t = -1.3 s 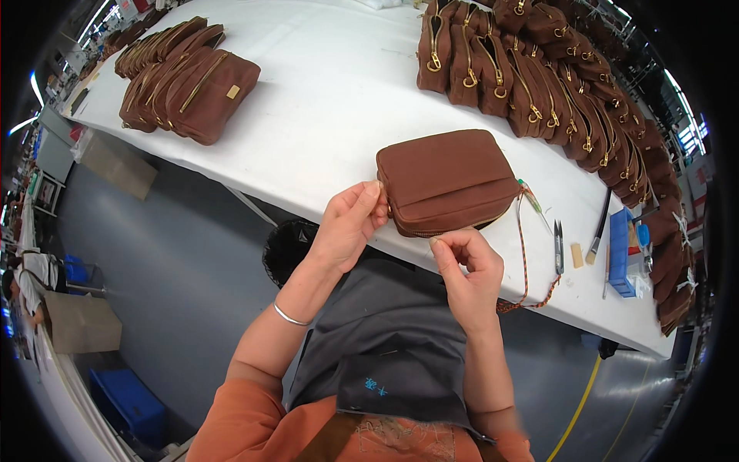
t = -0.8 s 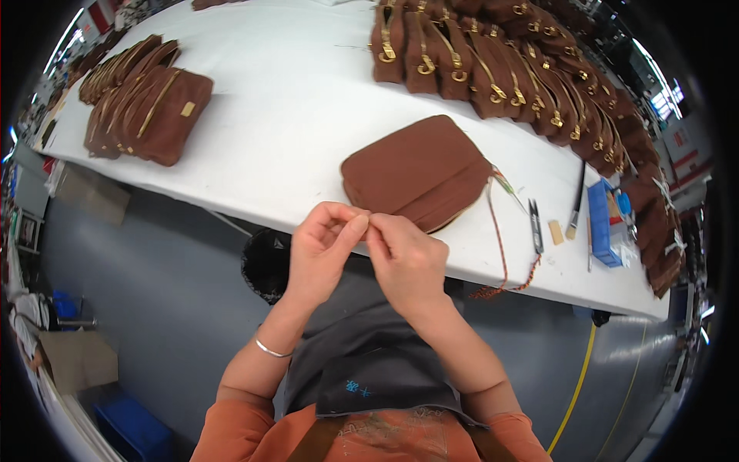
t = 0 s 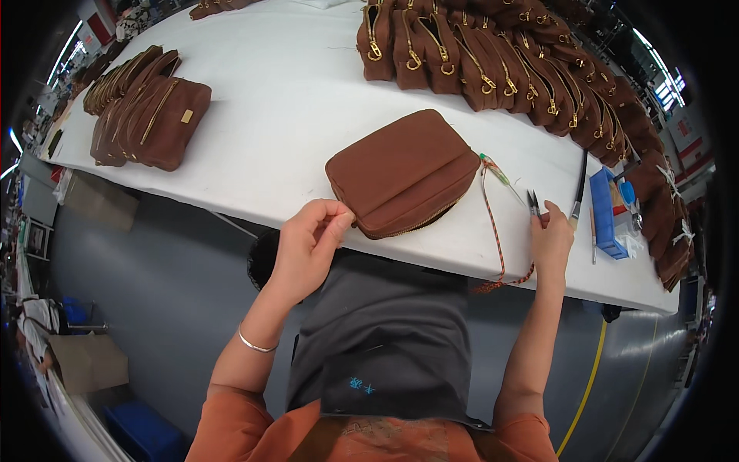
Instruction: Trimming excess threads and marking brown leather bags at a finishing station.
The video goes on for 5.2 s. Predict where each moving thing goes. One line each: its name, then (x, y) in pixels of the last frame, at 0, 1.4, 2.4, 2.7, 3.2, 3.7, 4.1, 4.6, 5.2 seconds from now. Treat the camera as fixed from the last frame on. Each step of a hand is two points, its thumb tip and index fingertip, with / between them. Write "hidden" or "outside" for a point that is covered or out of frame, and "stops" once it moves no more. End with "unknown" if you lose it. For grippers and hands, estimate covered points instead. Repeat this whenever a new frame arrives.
brown leather zip bag: (402, 173) (427, 171) stops
black metal thread snips: (535, 209) (440, 255) (441, 259) (439, 263) (441, 258) (431, 262) (431, 255) (440, 259) (495, 233)
left hand: (347, 216)/(349, 217) (420, 239)/(422, 241) (393, 227)/(394, 225) (399, 217)/(396, 207) (316, 206)/(327, 212) (382, 216)/(383, 206) (357, 198)/(366, 207) (233, 243)/(228, 238) (236, 231)/(232, 234)
right hand: (539, 218)/(545, 205) (453, 240)/(432, 275) (453, 244)/(431, 277) (453, 249)/(431, 282) (453, 242)/(430, 276) (444, 246)/(421, 281) (444, 242)/(421, 275) (437, 262)/(426, 282) (482, 223)/(469, 225)

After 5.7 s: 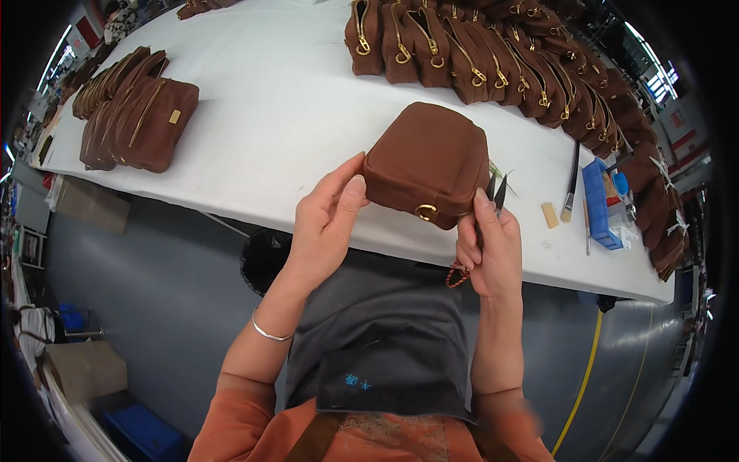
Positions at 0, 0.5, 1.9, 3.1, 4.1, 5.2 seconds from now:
brown leather zip bag: (425, 163) (445, 150) (430, 165) (415, 154) (413, 164) (395, 150)
black metal thread snips: (495, 196) (524, 176) (485, 207) (495, 141) (482, 181) (462, 185)
left hand: (363, 181)/(364, 159) (373, 171)/(372, 129) (409, 175)/(407, 167) (353, 182)/(349, 155) (268, 202)/(267, 199) (363, 195)/(368, 200)
right hand: (479, 191)/(472, 221) (493, 169)/(494, 193) (443, 207)/(452, 214) (490, 127)/(469, 144) (467, 173)/(466, 189) (460, 171)/(450, 174)

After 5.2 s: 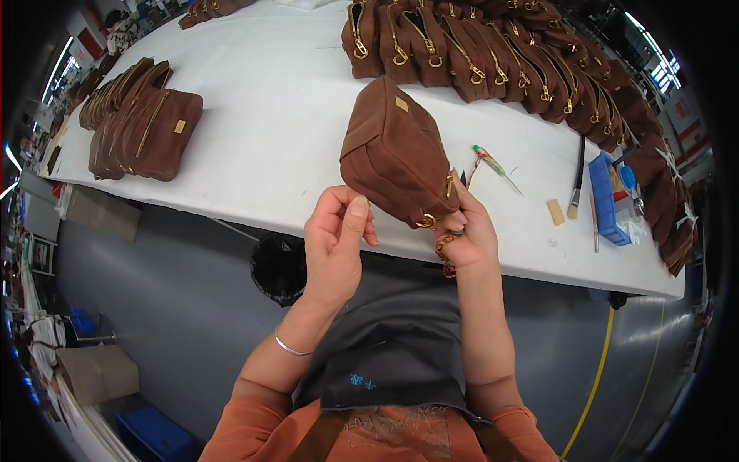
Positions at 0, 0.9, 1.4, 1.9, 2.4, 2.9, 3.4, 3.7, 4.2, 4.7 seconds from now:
black metal thread snips: (463, 185) (458, 212) (436, 217) (407, 224) (392, 215) (389, 213) (394, 216) (394, 217) (391, 214) (462, 195)
left hand: (361, 199)/(367, 204) (385, 201)/(382, 205) (372, 200)/(370, 201) (370, 191)/(366, 194) (370, 194)/(365, 195) (356, 187)/(356, 189) (371, 199)/(367, 201) (371, 198)/(368, 200) (372, 200)/(366, 201) (235, 264)/(225, 248)
right hand: (461, 171)/(450, 175) (428, 211)/(439, 184) (444, 234)/(430, 211) (406, 233)/(413, 211) (398, 227)/(409, 224) (400, 226)/(413, 226) (400, 229)/(413, 227) (401, 228)/(412, 223) (406, 230)/(411, 227) (445, 204)/(447, 195)

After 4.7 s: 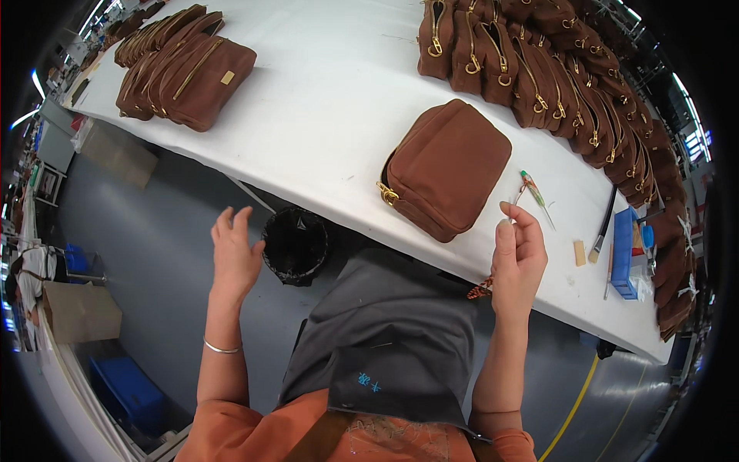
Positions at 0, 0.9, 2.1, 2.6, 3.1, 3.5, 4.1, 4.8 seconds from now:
brown leather zip bag: (447, 169) (454, 177) (446, 203) (452, 185) (450, 174) (452, 176) (448, 208) (440, 190)
black metal thread snips: (512, 218) (507, 214) (537, 251) (526, 233) (520, 229) (547, 251) (535, 247) (517, 247)
left hand: (259, 233)/(252, 214) (432, 209)/(440, 156) (381, 170)/(380, 148) (383, 206)/(387, 121) (386, 188)/(397, 110) (394, 150)/(393, 114) (389, 211)/(385, 134) (386, 195)/(367, 166)
right hand: (496, 223)/(496, 215) (492, 204)/(488, 199) (510, 238)/(528, 222) (496, 233)/(509, 210) (503, 231)/(509, 201) (532, 243)/(532, 224) (513, 239)/(523, 215) (496, 235)/(513, 215)

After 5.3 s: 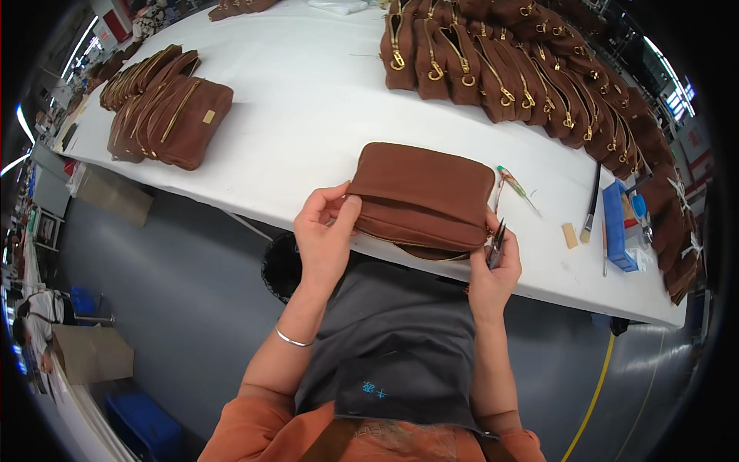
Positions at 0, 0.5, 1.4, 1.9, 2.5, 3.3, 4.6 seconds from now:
brown leather zip bag: (420, 199) (419, 196) (390, 137) (416, 242) (429, 253) (461, 264) (459, 264)
black metal thread snips: (497, 245) (498, 245) (530, 226) (535, 218) (541, 222) (555, 231) (555, 231)
green-capped awl with braided cord: (516, 187) (516, 187) (516, 187) (516, 187) (519, 180) (560, 269) (516, 311)
left hand: (355, 197)/(351, 186) (340, 186)/(345, 187) (393, 178)/(384, 161) (401, 224)/(393, 183) (416, 237)/(410, 197) (459, 269)/(466, 244) (458, 258)/(465, 237)
right hand: (476, 237)/(485, 215) (477, 237)/(491, 213) (509, 225)/(531, 197) (539, 219)/(545, 201) (537, 204)/(536, 193) (489, 256)/(508, 251) (471, 251)/(481, 255)

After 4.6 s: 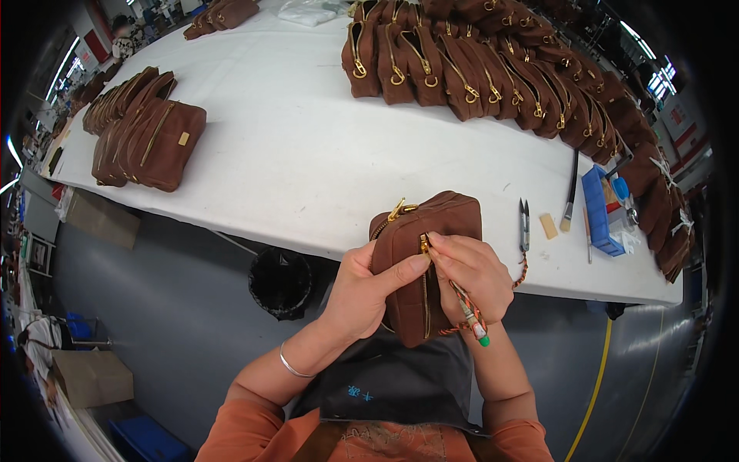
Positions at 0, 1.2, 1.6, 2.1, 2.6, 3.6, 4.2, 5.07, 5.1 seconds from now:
brown leather zip bag: (424, 266) (420, 270) (426, 271) (426, 270) (422, 273) (395, 214) (406, 229) (419, 281) (417, 282)
green-capped awl with braided cord: (468, 310) (462, 309) (500, 271) (493, 282) (487, 292) (456, 287) (495, 224) (470, 211) (468, 211)
left hand: (421, 260)/(429, 239) (414, 252)/(422, 239) (417, 256)/(427, 240) (420, 258)/(429, 242) (417, 258)/(427, 242) (349, 220)/(348, 197) (408, 296)/(436, 293) (436, 220)/(438, 209) (436, 220)/(435, 211)
right hand: (435, 252)/(443, 254) (429, 257)/(440, 257) (450, 255)/(464, 255) unknown

